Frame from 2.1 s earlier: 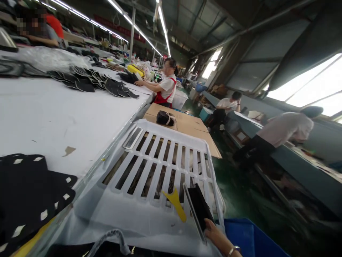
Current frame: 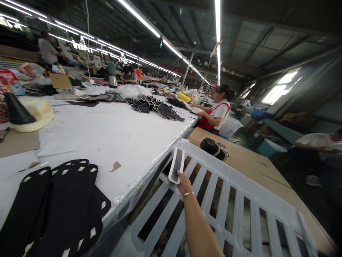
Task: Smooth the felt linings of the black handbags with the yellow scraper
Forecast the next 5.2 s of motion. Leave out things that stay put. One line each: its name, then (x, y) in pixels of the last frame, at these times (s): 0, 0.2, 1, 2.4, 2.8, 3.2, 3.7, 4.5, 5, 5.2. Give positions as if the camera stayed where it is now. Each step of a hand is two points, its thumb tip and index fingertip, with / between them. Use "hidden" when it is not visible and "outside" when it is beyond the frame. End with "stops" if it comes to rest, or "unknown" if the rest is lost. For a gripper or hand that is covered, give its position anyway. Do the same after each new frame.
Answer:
black insert with white-rimmed felt base: (176, 166) (189, 164) hidden hidden hidden hidden hidden hidden hidden hidden

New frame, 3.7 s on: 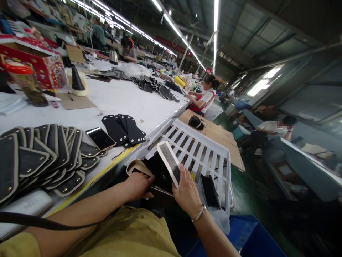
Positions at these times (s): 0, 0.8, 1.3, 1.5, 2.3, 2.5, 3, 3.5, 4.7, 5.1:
black insert with white-rimmed felt base: (166, 166) (152, 165) (148, 167) (150, 171) (148, 176) (149, 178) (148, 178) (150, 178) stops
left hand: (150, 195)/(152, 180) (143, 189)/(145, 190) (140, 187)/(141, 187) (140, 187)/(142, 186) (134, 187)/(138, 186) (130, 182)/(133, 183) (129, 175)/(128, 177) (131, 176)/(128, 179) (164, 200)/(165, 199) (165, 201)/(169, 199)
right hand: (175, 183)/(180, 164) (167, 180)/(163, 160) (164, 180)/(157, 164) (164, 183)/(156, 166) (164, 188)/(154, 179) (166, 190)/(155, 180) (167, 195)/(154, 181) (163, 194)/(152, 178) (173, 185)/(165, 167) (173, 188)/(166, 168)

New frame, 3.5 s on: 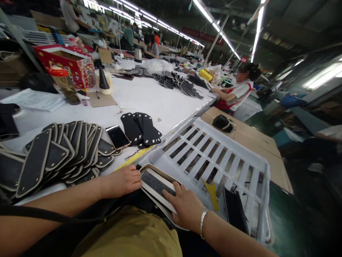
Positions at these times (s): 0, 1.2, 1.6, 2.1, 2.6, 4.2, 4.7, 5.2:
black handbag with beige lining: (159, 200) (162, 194) (162, 194) (162, 195) (162, 196) (170, 192) (173, 201) (162, 195)
black insert with white-rimmed felt base: (160, 188) (162, 188) (161, 188) (162, 190) (163, 190) (169, 190) (173, 197) (164, 192)
left hand: (138, 184)/(136, 187) (174, 221)/(175, 219) (175, 223)/(181, 221) (176, 230)/(193, 216) (183, 225)/(189, 218) (187, 217)/(196, 214) (168, 213)/(177, 207) (183, 218)/(190, 218)
right hand: (174, 213)/(163, 190) (187, 204)/(179, 178) (187, 209)/(180, 180) (195, 213)/(199, 224) unknown

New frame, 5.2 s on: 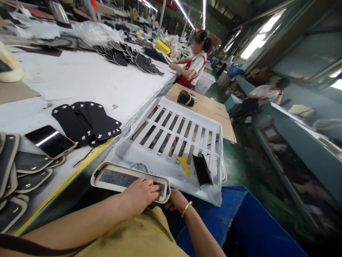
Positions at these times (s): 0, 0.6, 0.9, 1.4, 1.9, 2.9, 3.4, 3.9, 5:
black insert with white-rimmed felt base: (130, 183) (126, 180) (126, 180) (127, 180) (134, 182) (137, 182) stops
left hand: (153, 199)/(160, 195) (151, 198)/(157, 197) (147, 199)/(155, 197) (147, 199)/(151, 194) (97, 167)/(96, 169) (103, 164)/(98, 175) (96, 162)/(98, 177) (96, 172)/(90, 181) (103, 169)/(94, 181)
right hand: (170, 185)/(166, 194) (165, 195)/(167, 204) (165, 193)/(165, 204) (166, 192)/(167, 201) (177, 200)/(168, 193) (174, 196)/(162, 185) (173, 196)/(163, 188) (173, 192)/(162, 185) (176, 196)/(162, 188)

